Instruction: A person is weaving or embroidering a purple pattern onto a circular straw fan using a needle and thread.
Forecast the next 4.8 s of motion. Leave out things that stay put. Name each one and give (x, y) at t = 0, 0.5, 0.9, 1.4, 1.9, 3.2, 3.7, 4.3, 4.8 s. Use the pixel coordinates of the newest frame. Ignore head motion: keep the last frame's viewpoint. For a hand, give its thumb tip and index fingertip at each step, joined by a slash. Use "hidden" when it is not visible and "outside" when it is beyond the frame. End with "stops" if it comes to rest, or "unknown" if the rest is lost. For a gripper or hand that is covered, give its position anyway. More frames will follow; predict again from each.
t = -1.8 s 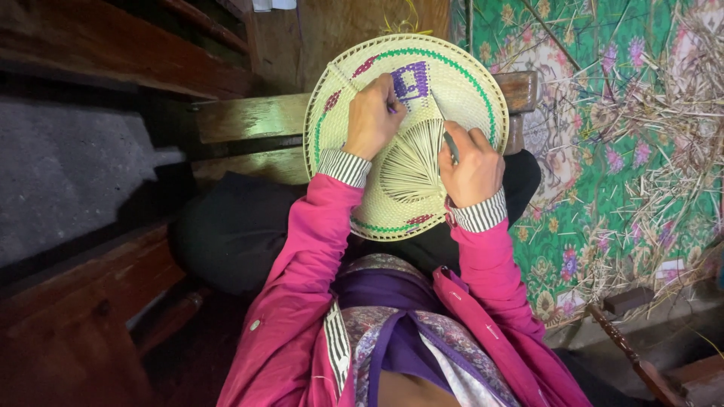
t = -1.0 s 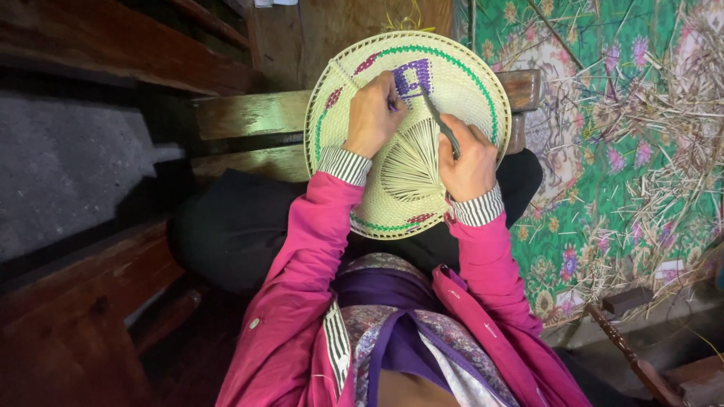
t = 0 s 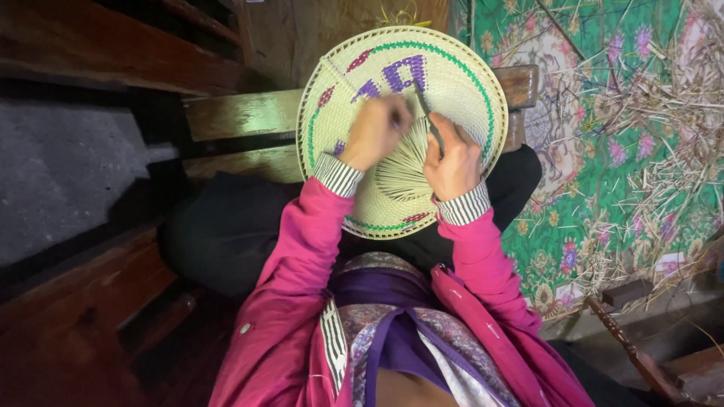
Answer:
curved knife with dark handle: (430, 121) (385, 123) (347, 124) stops
long metal needle: hidden hidden (416, 133) (465, 150) (446, 135) (465, 106) (462, 89) (455, 87) (456, 88)
thin purple thread strip: (397, 115) (382, 110) (419, 122) (487, 138) (473, 120) (536, 88) (502, 116) (452, 113) (445, 108)
left hand: (406, 121)/(407, 123) (358, 83)/(351, 49) (411, 104)/(429, 93) (460, 144)/(468, 146) (444, 127)/(450, 123) (418, 127)/(419, 113) (418, 142)/(418, 111) (418, 141)/(421, 108) (419, 136)/(421, 107)
right hand: (431, 136)/(431, 114) (398, 155)/(402, 114) (408, 140)/(423, 111) (486, 140)/(486, 131) (426, 154)/(429, 146) (501, 99)/(502, 95) (495, 80)/(498, 79) (487, 81)/(484, 79) (488, 81)/(484, 77)

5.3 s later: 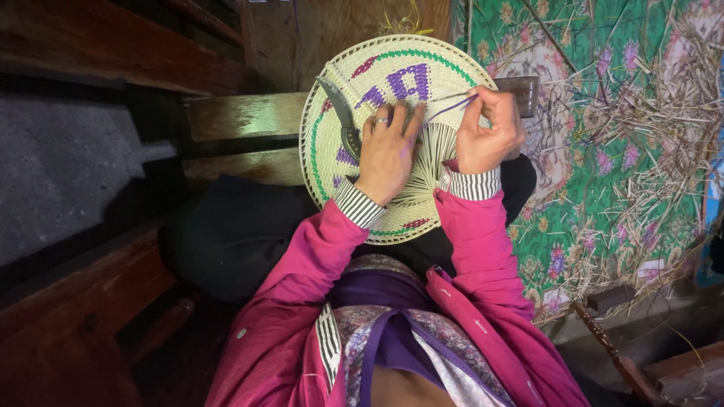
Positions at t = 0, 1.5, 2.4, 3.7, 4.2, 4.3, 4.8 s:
thin purple thread strip: (448, 110) (443, 117) (499, 69) (443, 111) (444, 106) (453, 96) (505, 66)
left hand: (418, 143)/(421, 106) (416, 141)/(410, 111) (407, 134)/(412, 104) (403, 136)/(406, 110) (398, 138)/(404, 106) (397, 138)/(403, 106) (397, 133)/(396, 106)
right hand: (482, 93)/(479, 87) (465, 102)/(456, 103) (486, 87)/(488, 90) (484, 102)/(479, 97) (478, 88)/(472, 85) (480, 92)/(478, 88) (474, 88)/(475, 88)

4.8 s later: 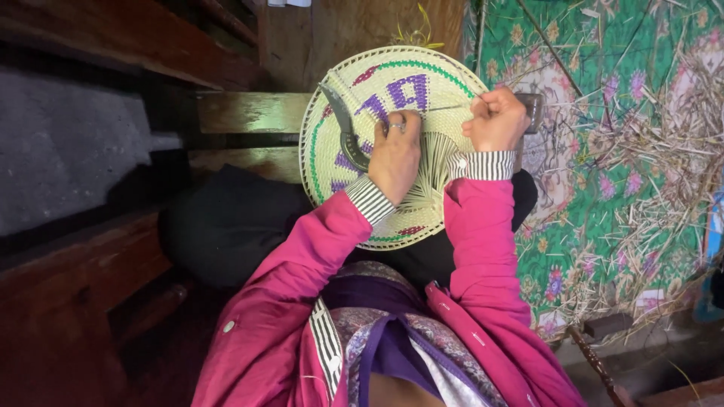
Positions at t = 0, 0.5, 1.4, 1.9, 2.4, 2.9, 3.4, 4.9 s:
curved knife with dark handle: (346, 131) (346, 131) (346, 131) (346, 131) (359, 137) (455, 205) (463, 148) (436, 143)
long metal needle: (449, 107) (447, 109) (419, 107) (335, 123) hidden hidden hidden hidden
thin purple thread strip: (510, 83) (505, 84) (451, 110) (396, 113) (434, 109) (428, 108) (411, 110) (398, 114)
left hand: (406, 137)/(407, 111) (409, 136)/(410, 111) (409, 120)/(399, 104) (316, 110)/(320, 114) (391, 126)/(389, 112) (400, 109)/(387, 111) (377, 109)/(370, 111) (370, 112)/(367, 114)
right hand: (481, 101)/(481, 101) (477, 107)/(476, 107) (437, 107)/(440, 104) (436, 109)/(449, 98) (377, 170)/(382, 154) (451, 234)/(461, 218) (471, 177)/(478, 149) (441, 170)/(445, 144)

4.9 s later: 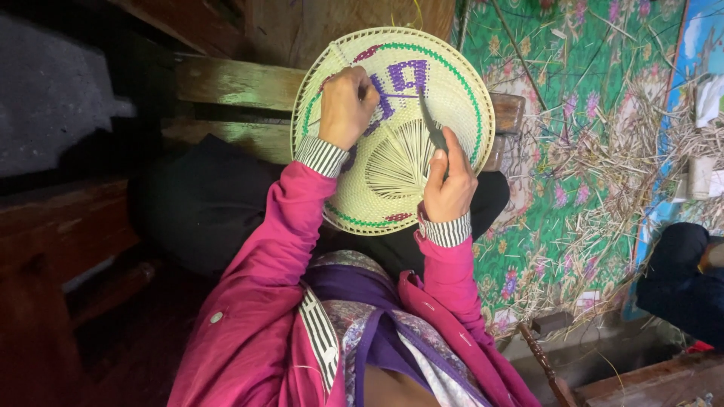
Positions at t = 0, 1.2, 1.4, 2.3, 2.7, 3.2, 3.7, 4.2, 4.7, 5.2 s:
curved knife with dark handle: (433, 130) (430, 129) (414, 125) (351, 117) stops
long metal needle: hidden hidden hidden (454, 105) (444, 99) (449, 103) (440, 103) stops
thin purple thread strip: (397, 96) (404, 115) (451, 80) (548, 65) (459, 97) (522, 82) (526, 68) (504, 93) (498, 74) (509, 59)
left hand: (367, 91)/(365, 92) (406, 123)/(410, 123) (395, 101)/(399, 56) (410, 126)/(416, 109) (409, 128)/(416, 113) (400, 130)/(415, 109) (401, 125)/(414, 101) (403, 127)/(405, 100) (398, 124)/(408, 100) (395, 125)/(411, 100)
right hand: (441, 156)/(447, 130) (431, 149)/(438, 124) (416, 160)/(415, 129) (498, 101)/(499, 100) (477, 95)/(468, 98) (482, 110)/(480, 111) (483, 99)/(491, 101) (477, 101)/(492, 98) (477, 94)/(482, 92) (477, 101)/(486, 98)

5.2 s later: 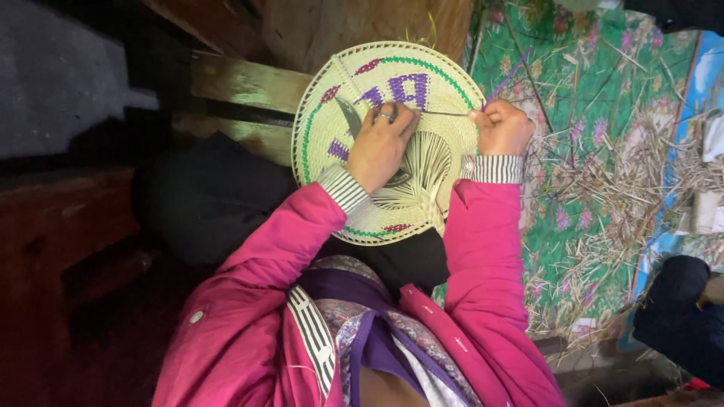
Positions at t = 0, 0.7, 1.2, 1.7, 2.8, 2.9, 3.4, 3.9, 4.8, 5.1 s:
curved knife with dark handle: (353, 123) (353, 123) (353, 123) (353, 123) (353, 123) (353, 123) (353, 123) (353, 123) (472, 158) (449, 147)
long metal needle: (445, 113) (447, 112) (446, 108) (446, 108) (443, 110) (440, 111) (413, 111) (344, 111) hidden hidden
thin purple thread strip: (508, 78) (489, 90) (509, 56) (507, 104) (495, 98) (502, 91) (451, 115) (400, 111) (411, 106) (402, 109)
left hand: (397, 134)/(414, 110) (399, 133)/(413, 111) (397, 130)/(411, 109) (396, 132)/(410, 116) (396, 133)/(410, 111) (396, 135)/(408, 115) (393, 112)/(390, 104) (331, 100)/(320, 101) (364, 118)/(361, 113) (355, 114)/(358, 101)
right hand: (476, 117)/(485, 114) (476, 109)/(491, 103) (474, 107)/(484, 102) (476, 94)/(478, 102) (477, 101)/(483, 110) (470, 102)/(478, 108) (434, 109)/(446, 107) (445, 111)/(459, 96) (471, 179)/(482, 161) (446, 164)/(463, 144)

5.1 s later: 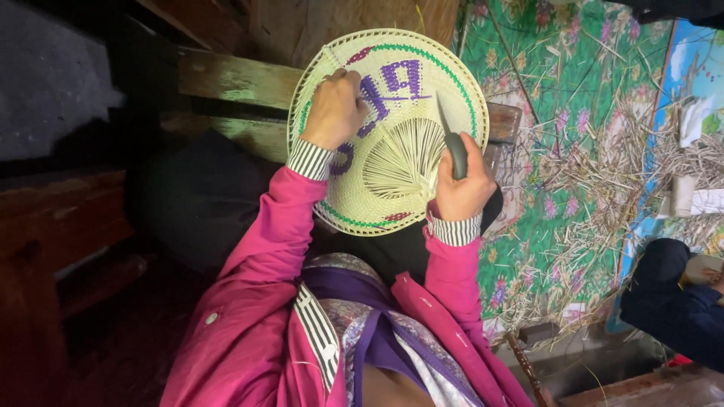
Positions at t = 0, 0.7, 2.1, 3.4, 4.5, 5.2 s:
curved knife with dark handle: (450, 138) (434, 135) (438, 133) (421, 132) (356, 115) (356, 115)
thin purple thread strip: (400, 98) (393, 97) (389, 99) (382, 117) (474, 57) (491, 74)
left hand: (352, 104)/(355, 91) (353, 105)/(352, 93) (348, 106)/(351, 98) (370, 132)/(366, 133) (439, 106)/(435, 101) (420, 113)/(421, 98)
right hand: (447, 156)/(465, 134) (430, 155)/(444, 132) (439, 153)/(452, 134) (422, 145)/(428, 126) (427, 118)/(442, 95) (485, 87)/(487, 87)

